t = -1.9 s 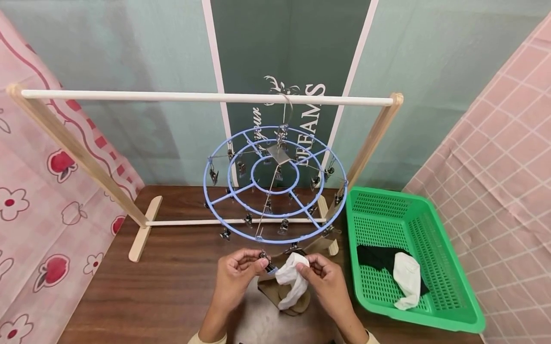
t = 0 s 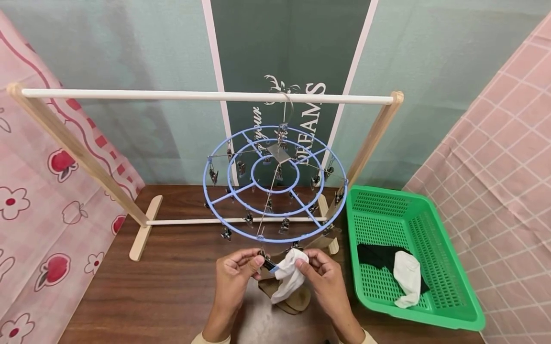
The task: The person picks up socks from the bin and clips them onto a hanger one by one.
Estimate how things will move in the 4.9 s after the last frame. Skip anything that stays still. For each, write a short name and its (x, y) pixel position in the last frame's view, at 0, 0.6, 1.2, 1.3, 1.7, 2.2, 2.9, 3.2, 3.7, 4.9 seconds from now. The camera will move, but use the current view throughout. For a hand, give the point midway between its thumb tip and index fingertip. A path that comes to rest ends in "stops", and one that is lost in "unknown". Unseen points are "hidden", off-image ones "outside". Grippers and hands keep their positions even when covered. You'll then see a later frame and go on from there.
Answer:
white sock: (289, 274) (289, 277) (289, 279) (288, 279) (290, 279) (290, 280) (292, 280) (294, 279) (300, 277) (316, 270)
left hand: (267, 258) (268, 261) (267, 262) (267, 263) (268, 263) (269, 263) (271, 263) (265, 261) (249, 257) (245, 251)
right hand: (302, 263) (304, 267) (304, 270) (304, 270) (306, 270) (307, 271) (309, 271) (312, 270) (320, 267) (336, 261)

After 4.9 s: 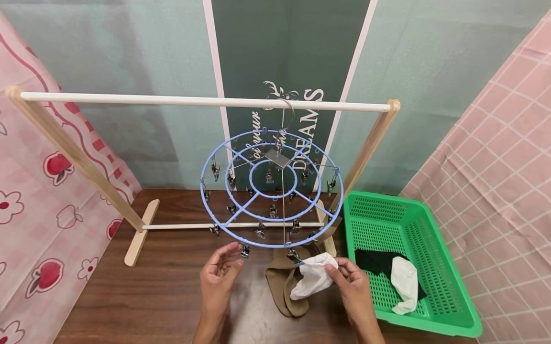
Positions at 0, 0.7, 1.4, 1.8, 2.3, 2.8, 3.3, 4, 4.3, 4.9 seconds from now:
white sock: (314, 275) (318, 274) (322, 274) (326, 273) (331, 273) (336, 271) (331, 273) (316, 275) stops
left hand: (243, 256) (252, 257) (258, 258) (259, 259) (267, 262) (271, 264) (272, 269) stops
right hand: (334, 266) (338, 266) (343, 264) (347, 265) (353, 264) (358, 263) (353, 265) (345, 270) (355, 268) (386, 265)

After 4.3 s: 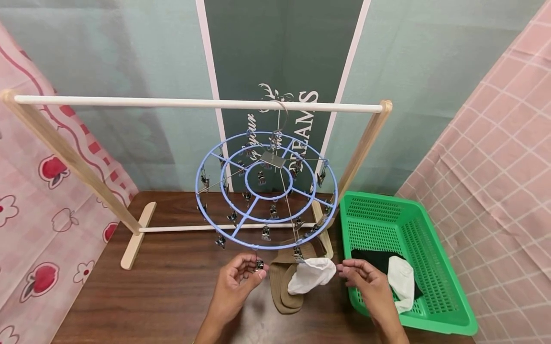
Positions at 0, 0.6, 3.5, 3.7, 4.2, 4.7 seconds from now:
white sock: (402, 282) (402, 282) (394, 279) (391, 279) (383, 274) (381, 268)
left hand: (267, 271) (267, 271) (259, 271) stops
right hand: (351, 268) (381, 264) (414, 274) (413, 275) (409, 261) (407, 257)

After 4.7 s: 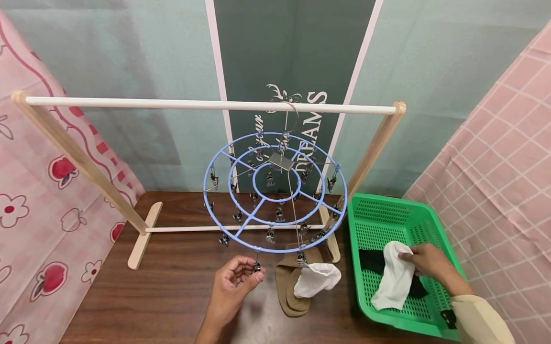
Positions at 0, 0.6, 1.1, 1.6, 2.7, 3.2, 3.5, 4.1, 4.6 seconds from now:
white sock: (395, 277) (394, 276) (393, 275) (394, 262) (390, 249) (382, 254) (380, 258) (358, 272) (354, 279)
right hand: (416, 261) (415, 260) (413, 260) (414, 252) (416, 246) (409, 251) (404, 257) (376, 270) (372, 282)

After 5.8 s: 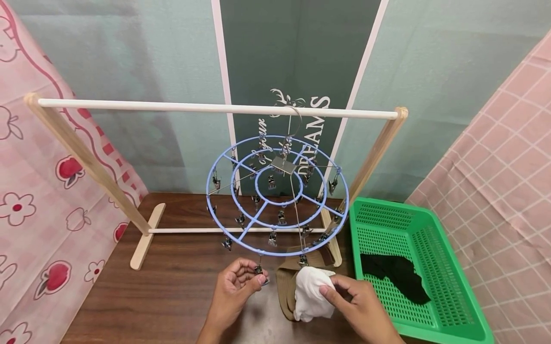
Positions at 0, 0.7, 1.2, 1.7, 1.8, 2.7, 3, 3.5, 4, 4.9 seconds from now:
white sock: (313, 292) (302, 294) (297, 295) (289, 297) (288, 298) (280, 302) (277, 302) (277, 299) (278, 298) (292, 293)
left hand: (265, 278) (264, 278) (259, 276) (256, 275) (256, 274) (257, 273) (259, 275) (264, 278) (266, 279) (236, 267)
right hand: (326, 293) (312, 296) (308, 299) (301, 304) (298, 304) (293, 308) (288, 306) (290, 302) (293, 303) (304, 297)

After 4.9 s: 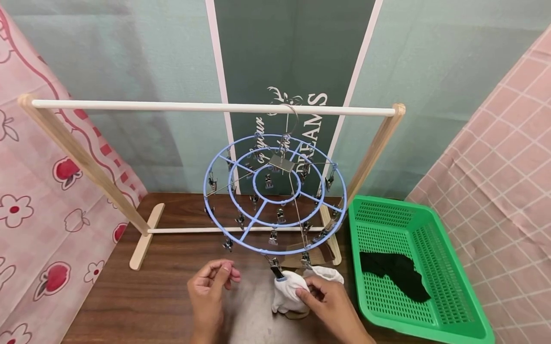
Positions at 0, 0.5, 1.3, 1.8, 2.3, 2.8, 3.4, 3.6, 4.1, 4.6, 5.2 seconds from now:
white sock: (290, 292) (298, 292) (312, 289) (317, 285) (318, 284) (319, 284) (317, 285) (317, 285) (316, 285) (309, 284) (309, 281)
left hand: (234, 267) (223, 256) (241, 258) (245, 261) (253, 266) (255, 268) stops
right hand: (303, 296) (311, 293) (327, 286) (333, 284) (335, 282) (336, 283) (334, 283) (333, 284) (333, 284) (330, 283) (346, 275)

